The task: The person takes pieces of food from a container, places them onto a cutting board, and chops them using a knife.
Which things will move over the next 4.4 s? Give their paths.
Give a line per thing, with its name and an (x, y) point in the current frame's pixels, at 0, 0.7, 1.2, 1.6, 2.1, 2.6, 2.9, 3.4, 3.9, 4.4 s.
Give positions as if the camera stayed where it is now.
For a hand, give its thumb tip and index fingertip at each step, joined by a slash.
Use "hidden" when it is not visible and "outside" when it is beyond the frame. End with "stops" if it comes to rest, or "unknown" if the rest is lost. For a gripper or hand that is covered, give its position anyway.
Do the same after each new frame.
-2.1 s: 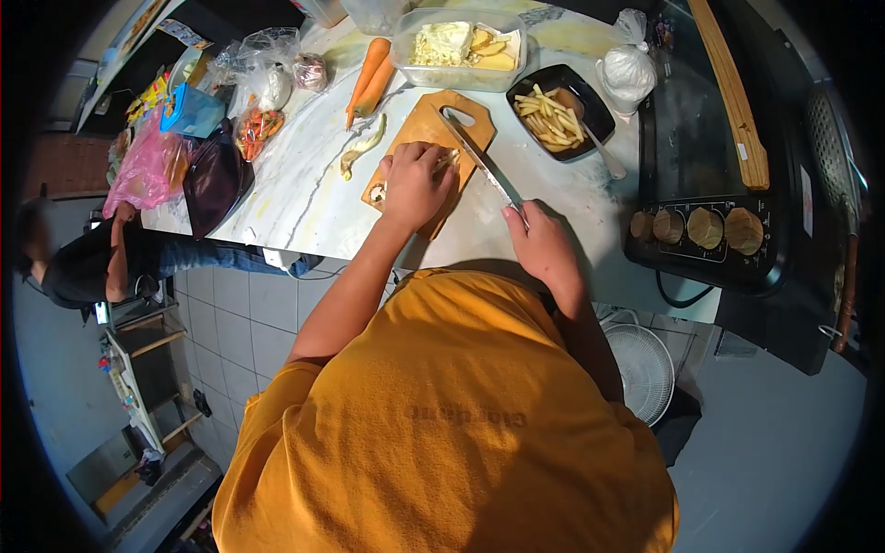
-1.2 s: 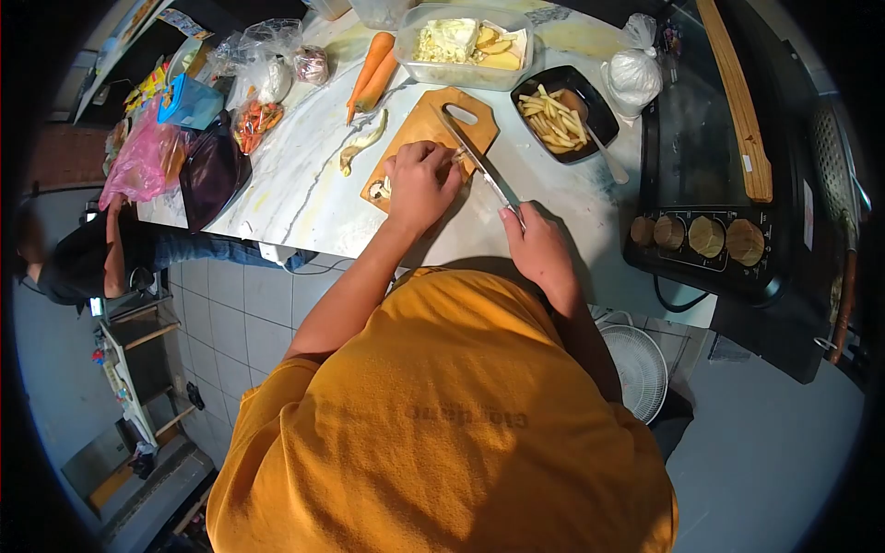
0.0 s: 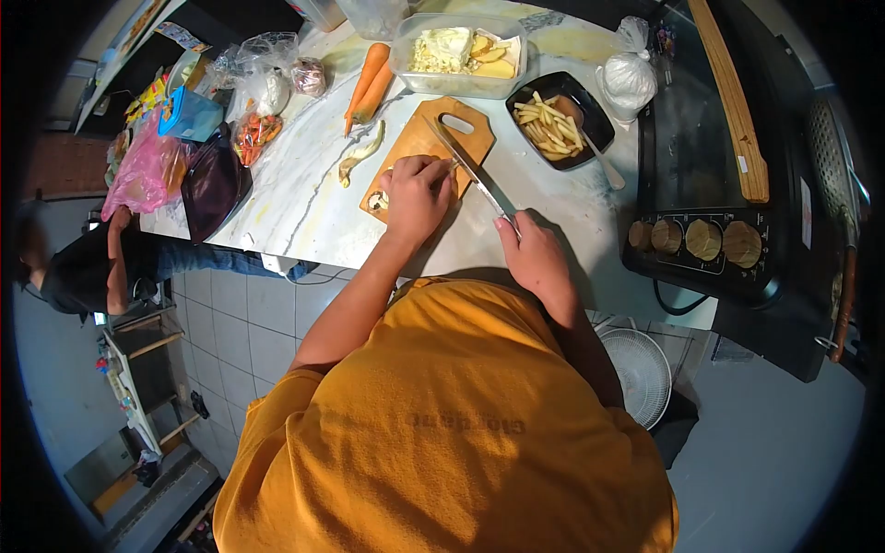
long kitchen knife: (478, 177) (467, 173) (471, 168) (470, 170) (464, 173) (460, 170) (468, 170) (458, 173) (451, 171) (459, 172)
left hand: (451, 178)/(450, 164) (450, 176)/(451, 168) (448, 176)/(445, 165) (448, 177)/(441, 168) (447, 177)/(444, 171) (447, 179)/(445, 171) (446, 180)/(442, 172) (441, 184)/(436, 175) (440, 185)/(438, 179) (434, 192)/(426, 177)

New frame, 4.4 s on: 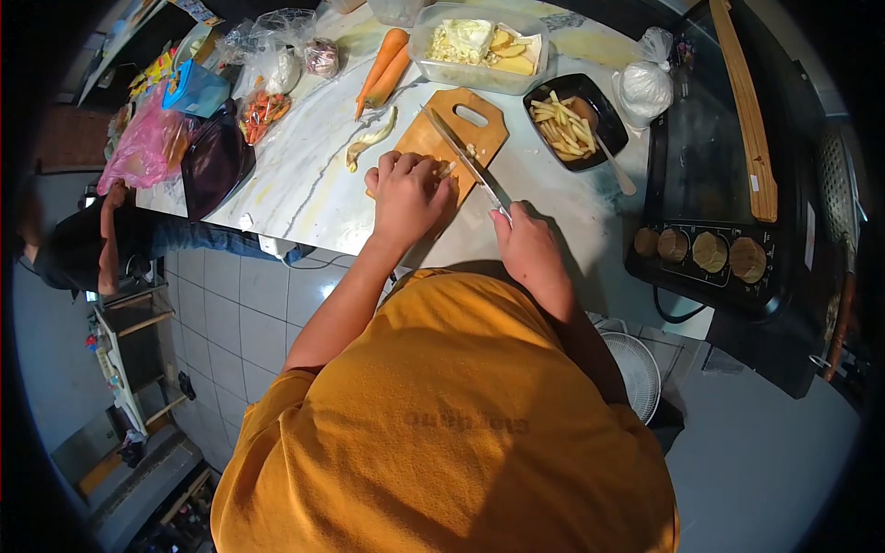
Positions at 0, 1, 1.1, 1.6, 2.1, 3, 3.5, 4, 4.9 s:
long kitchen knife: (472, 165) (456, 167) (459, 168) (469, 167) (456, 170) (486, 151) (469, 162) (490, 160) (496, 157)
first bunch of pale mushroom pieces: (449, 166) (468, 154) (468, 154) (468, 154) (468, 154) (468, 154) (456, 165) stops
left hand: (445, 183)/(438, 167) (440, 182)/(438, 174) (439, 180)/(438, 172) (445, 178)/(441, 172) (441, 176)/(442, 171) (435, 169)/(430, 163) (437, 177)/(438, 165) (463, 178)/(450, 147) (459, 167)/(455, 153)
right hand: (495, 213)/(510, 221) (483, 213)/(502, 219) (487, 215)/(505, 221) (493, 216)/(509, 224) (485, 220)/(500, 224) (500, 198)/(516, 204) (492, 209)/(509, 217) (507, 206)/(522, 215) (515, 204)/(529, 215)

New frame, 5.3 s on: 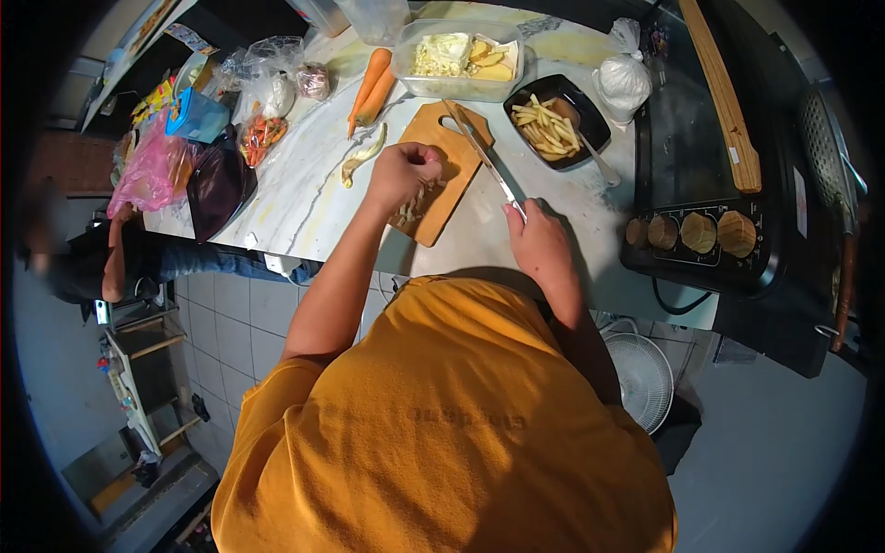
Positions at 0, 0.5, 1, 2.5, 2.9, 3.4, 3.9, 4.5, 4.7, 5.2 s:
long kitchen knife: (485, 160) (490, 160) (490, 163) (468, 184) (472, 178) (474, 178) (476, 176) (488, 171) (487, 172) (478, 176)
first bunch of pale mushroom pieces: (430, 180) (422, 60) (424, 48) hidden hidden hidden hidden hidden hidden hidden
left hand: (438, 168)/(436, 164) (425, 56)/(425, 54) (421, 45)/(414, 44) (431, 190)/(429, 176) (439, 191)/(432, 182) (435, 185)/(428, 179) (416, 124)/(412, 127) (424, 53)/(409, 53) (423, 55)/(408, 56) (425, 190)/(409, 180)
right hand: (507, 207)/(522, 218) (510, 205)/(524, 216) (506, 208)/(522, 218) (491, 225)/(507, 234) (496, 222)/(510, 232) (498, 220)/(512, 230) (501, 220)/(515, 231) (512, 213)/(525, 224) (509, 213)/(524, 224) (500, 218)/(515, 229)

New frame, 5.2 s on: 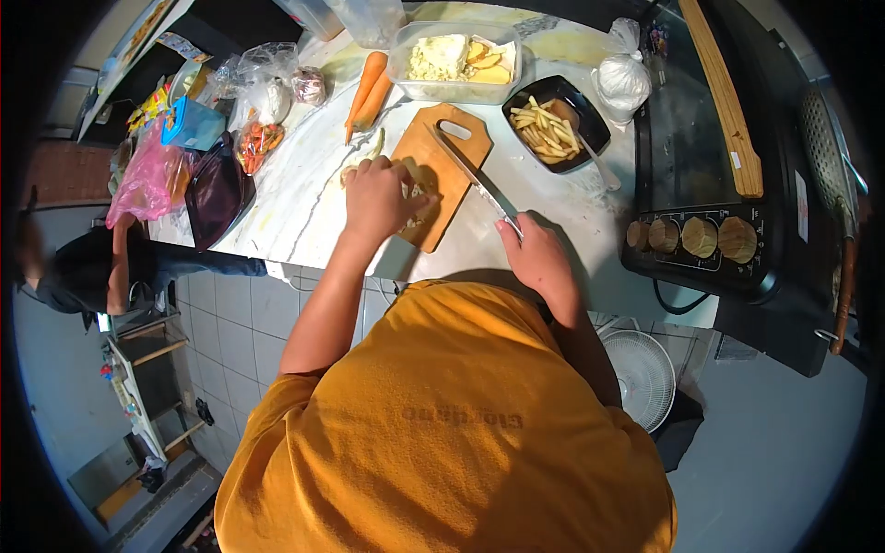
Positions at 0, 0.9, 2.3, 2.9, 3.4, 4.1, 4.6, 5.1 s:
long kitchen knife: (477, 181) hidden (464, 173) (467, 175) (459, 175) (463, 175) (462, 176) (455, 177)
second bunch of pale mushroom pieces: (413, 196) (432, 174) (444, 168) stops
left hand: (425, 196)/(408, 187) (437, 183)/(428, 167) (443, 173)/(439, 168) (443, 177)/(437, 169) (440, 173)/(437, 170) stops

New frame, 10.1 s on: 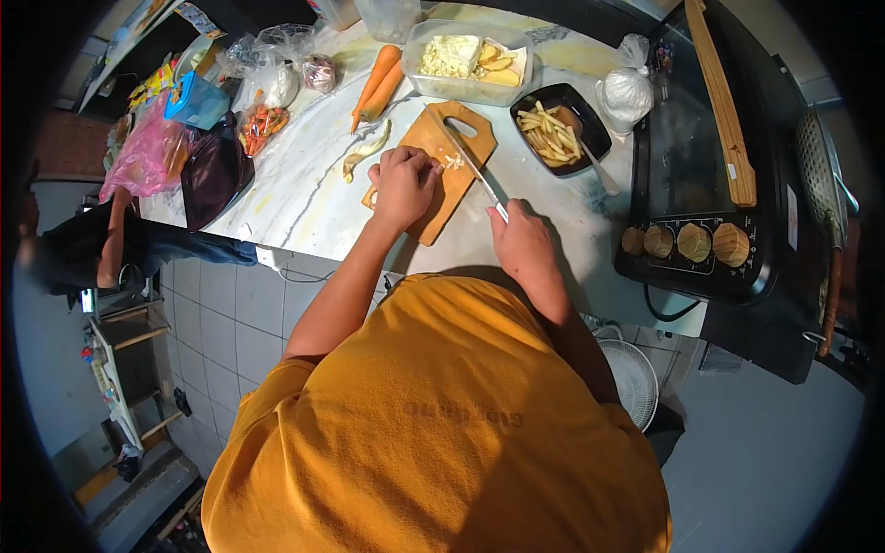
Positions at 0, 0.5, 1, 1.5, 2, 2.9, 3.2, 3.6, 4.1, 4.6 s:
long kitchen knife: (473, 166) (468, 170) (485, 169) (486, 171) (498, 167) (494, 172) (495, 169) (498, 160) (500, 146) (494, 146)
second bunch of pale mushroom pieces: (455, 162) (449, 163) (447, 160) (446, 162) (433, 117) (439, 58) hidden hidden hidden hidden
left hand: (437, 170)/(431, 166) (433, 168)/(432, 156) (466, 169)/(445, 149) (450, 156)/(444, 153) (439, 113)/(440, 113) (438, 55)/(427, 52) (424, 53)/(424, 44) (428, 72)/(417, 64) (399, 111)/(391, 109) (396, 127)/(390, 125)
right hand: (490, 212)/(508, 218) (492, 214)/(509, 220) (503, 212)/(518, 220) (504, 214)/(519, 221) (516, 214)/(529, 222) (512, 213)/(526, 224) (514, 213)/(528, 224) (521, 234)/(528, 225) (524, 232)/(523, 217) (517, 220)/(519, 212)

